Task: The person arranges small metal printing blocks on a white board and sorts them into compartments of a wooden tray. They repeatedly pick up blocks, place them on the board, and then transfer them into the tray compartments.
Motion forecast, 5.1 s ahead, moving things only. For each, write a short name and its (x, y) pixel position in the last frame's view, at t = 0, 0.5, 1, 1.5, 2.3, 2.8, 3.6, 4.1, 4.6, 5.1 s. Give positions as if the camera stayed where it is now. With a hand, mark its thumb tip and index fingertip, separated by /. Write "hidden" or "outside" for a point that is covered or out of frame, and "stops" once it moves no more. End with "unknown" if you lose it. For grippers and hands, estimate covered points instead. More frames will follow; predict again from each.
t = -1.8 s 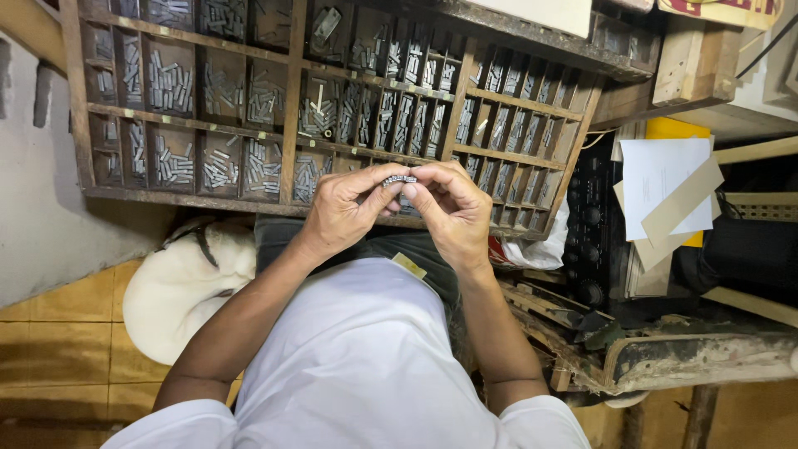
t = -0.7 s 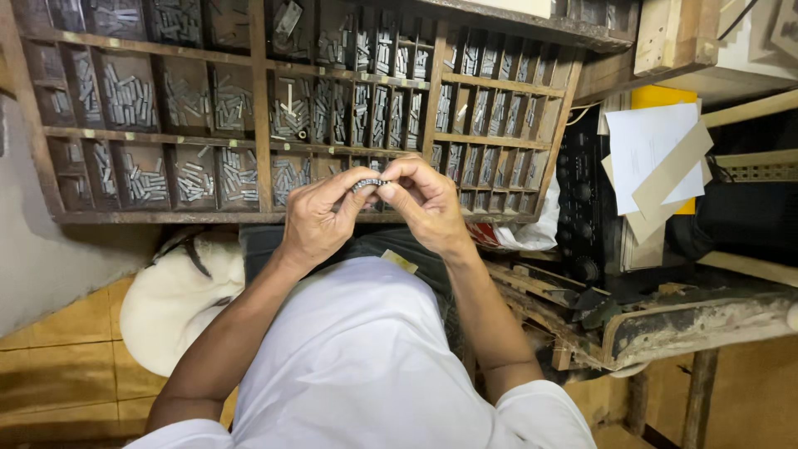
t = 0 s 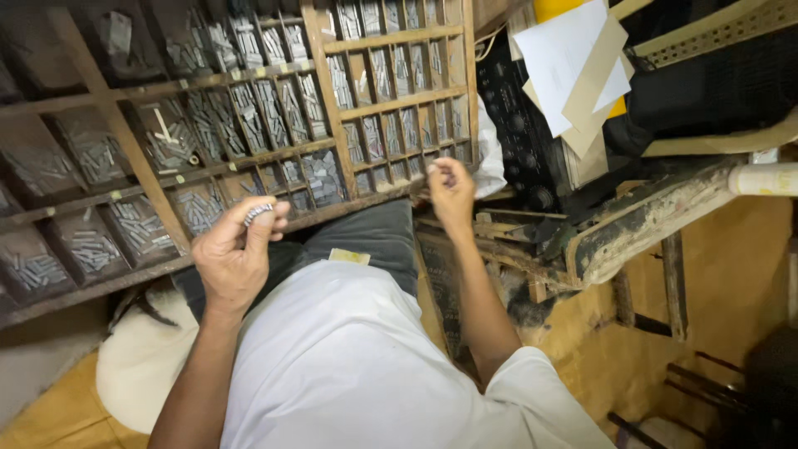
row of small metal type blocks: (257, 212) (255, 216) (262, 200) (253, 204) (258, 204) (281, 192) (274, 193) (292, 200) stops
left hand: (269, 211)/(272, 200) (264, 219)/(267, 204) (274, 202)/(276, 188) (268, 205)/(268, 192) (270, 203)/(273, 192) (292, 190)/(295, 175) (284, 199)/(289, 186) (303, 204)/(306, 189) stops
right hand: (427, 170)/(430, 164) (334, 24)/(338, 5) (355, 118)/(362, 109) (441, 119)/(462, 107) (439, 98)/(449, 93) (318, 192)/(315, 178) (420, 154)/(421, 149) (402, 141)/(406, 136) (388, 170)/(399, 149) (385, 178)/(397, 162)

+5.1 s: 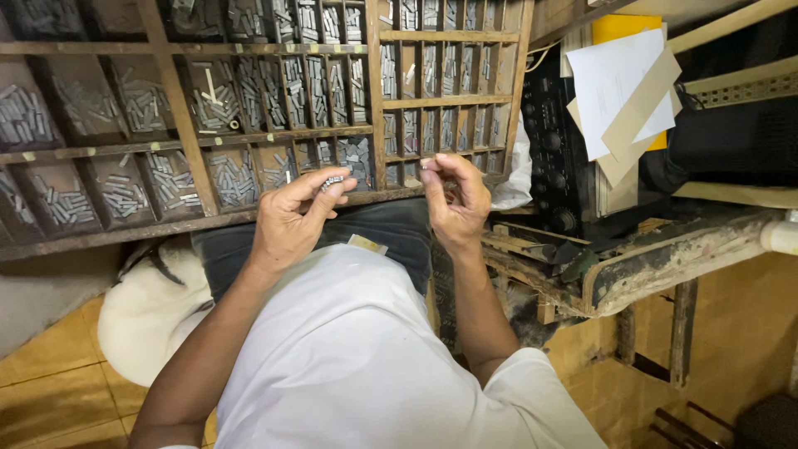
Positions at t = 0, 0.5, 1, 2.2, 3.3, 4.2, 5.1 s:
row of small metal type blocks: (332, 181) (341, 186) (346, 193) (330, 181) (298, 173) (202, 177) (288, 194)
left hand: (340, 187)/(345, 174) (348, 189)/(354, 172) (342, 194)/(354, 177) (341, 187)/(347, 170) (308, 179)/(315, 162) (214, 178)/(214, 150) (300, 200)/(303, 177)
right hand: (424, 170)/(439, 156) (434, 141)/(440, 135) (353, 194)/(352, 180) (483, 134)/(486, 130) (340, 105)/(344, 91) (242, 141)/(232, 133) (365, 179)/(363, 172)

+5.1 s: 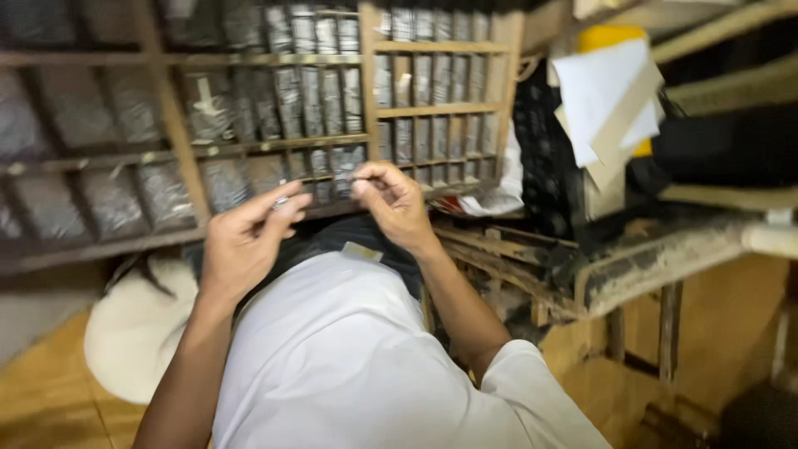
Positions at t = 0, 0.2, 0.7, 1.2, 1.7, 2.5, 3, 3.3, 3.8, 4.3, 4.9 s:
row of small metal type blocks: (282, 201) (283, 200) (271, 200) (280, 203) (330, 200) (297, 202) (308, 197) (315, 193) (326, 187) (327, 200) (342, 193)
left hand: (294, 206)/(296, 184) (298, 205)/(300, 183) (283, 204)/(288, 186) (294, 208)/(301, 190) (334, 208)/(348, 185) (300, 201)/(307, 180) outside/(1, 164) (74, 175)/(90, 180) (326, 189)/(333, 166) (328, 195)/(339, 168) (332, 206)/(341, 179)
right hand: (358, 184)/(356, 177) (435, 162)/(436, 157) (437, 164)/(458, 149) (460, 162)/(462, 155) (391, 169)/(391, 164) (347, 182)/(345, 180) (365, 194)/(365, 183) (386, 201)/(390, 181) (399, 157)/(404, 139) (329, 205)/(327, 187) (351, 194)/(351, 190)

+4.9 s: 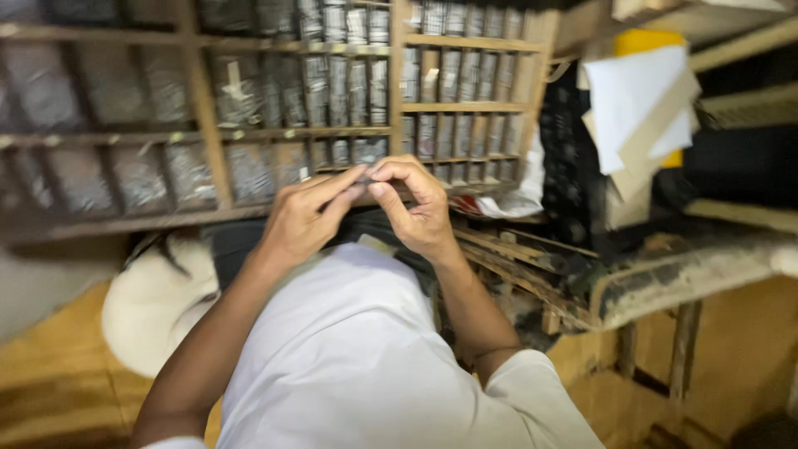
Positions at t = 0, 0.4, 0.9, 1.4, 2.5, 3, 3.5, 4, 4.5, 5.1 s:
row of small metal type blocks: (364, 180) (361, 189) (363, 188) (344, 183) (360, 191) (362, 194) hidden hidden hidden hidden
left hand: (353, 193)/(364, 166) (358, 194)/(368, 175) (362, 194)/(370, 173) (350, 190)/(357, 170) (359, 196)/(375, 177) (356, 199)/(373, 171) (358, 203)/(357, 151) (322, 188)/(319, 145) (308, 200)/(303, 163) (291, 198)/(289, 167)
right hand: (374, 181)/(374, 177) (464, 164)/(462, 159) (461, 123)/(464, 116) (447, 114)/(457, 94) (450, 155)/(457, 145) (388, 193)/(385, 188) (427, 145)/(424, 145) (568, 48)/(560, 44) outside outside

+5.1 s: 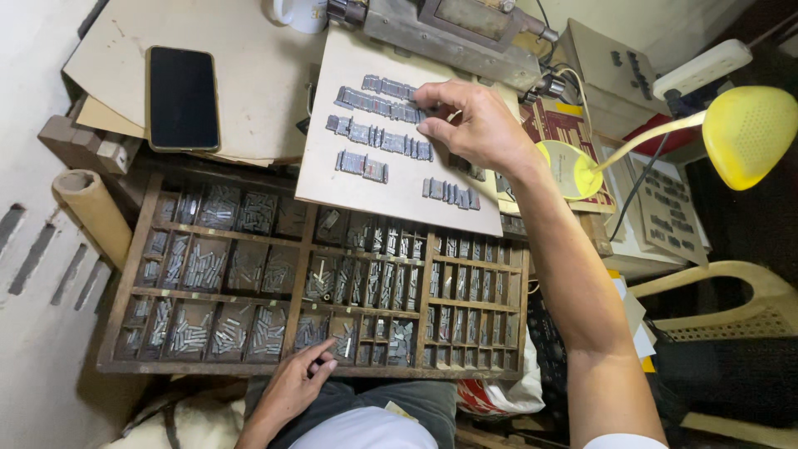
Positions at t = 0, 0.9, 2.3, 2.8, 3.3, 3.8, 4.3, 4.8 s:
short row of metal type blocks: (426, 109) (419, 182) (402, 343) (381, 337) (375, 342) (382, 345) (375, 337) (381, 340)
left hand: (333, 363)/(335, 337) (379, 205)/(403, 178) (398, 341)/(404, 336) (380, 342)/(384, 335) (380, 350)/(379, 341) (384, 353)/(387, 343) (377, 342)/(381, 332) (384, 346)/(386, 335)
right hand: (421, 128)/(413, 102) (416, 193)/(405, 119) (402, 348)/(407, 335) (424, 325)/(425, 322) (492, 250)/(493, 248) (482, 270)/(484, 266) (480, 289)/(496, 278) (476, 297)/(481, 293)

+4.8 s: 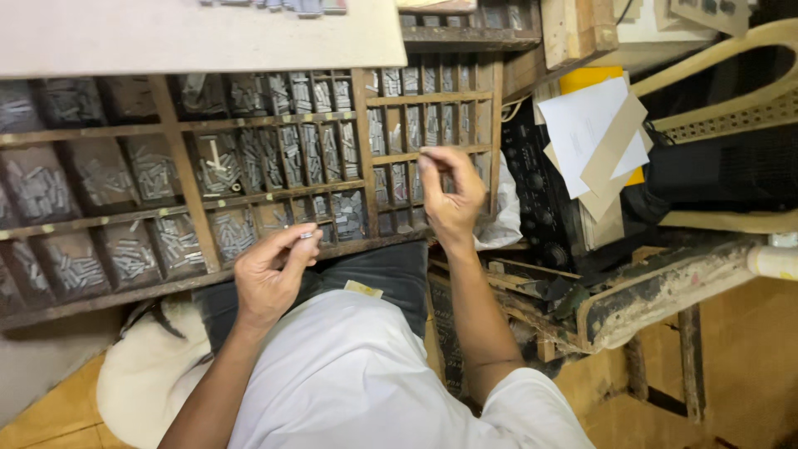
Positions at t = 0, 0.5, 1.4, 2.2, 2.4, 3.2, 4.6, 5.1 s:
short row of metal type blocks: (307, 234) (315, 232) (320, 240) (321, 230) (316, 228) (308, 229) (319, 234) (327, 235)
left hand: (312, 239)/(313, 227) (313, 237)/(315, 226) (316, 240)/(321, 231) (324, 233)/(325, 221) (320, 235)/(320, 223) (314, 238)/(313, 224) (323, 238)/(325, 228) (328, 238)/(331, 226)
right hand: (422, 154)/(427, 148) (378, 98)/(382, 85) (328, 240)/(330, 235) (430, 189)/(431, 184) (430, 190)/(432, 184) (471, 163)/(500, 159) (414, 198)/(416, 197) (359, 223)/(358, 214)

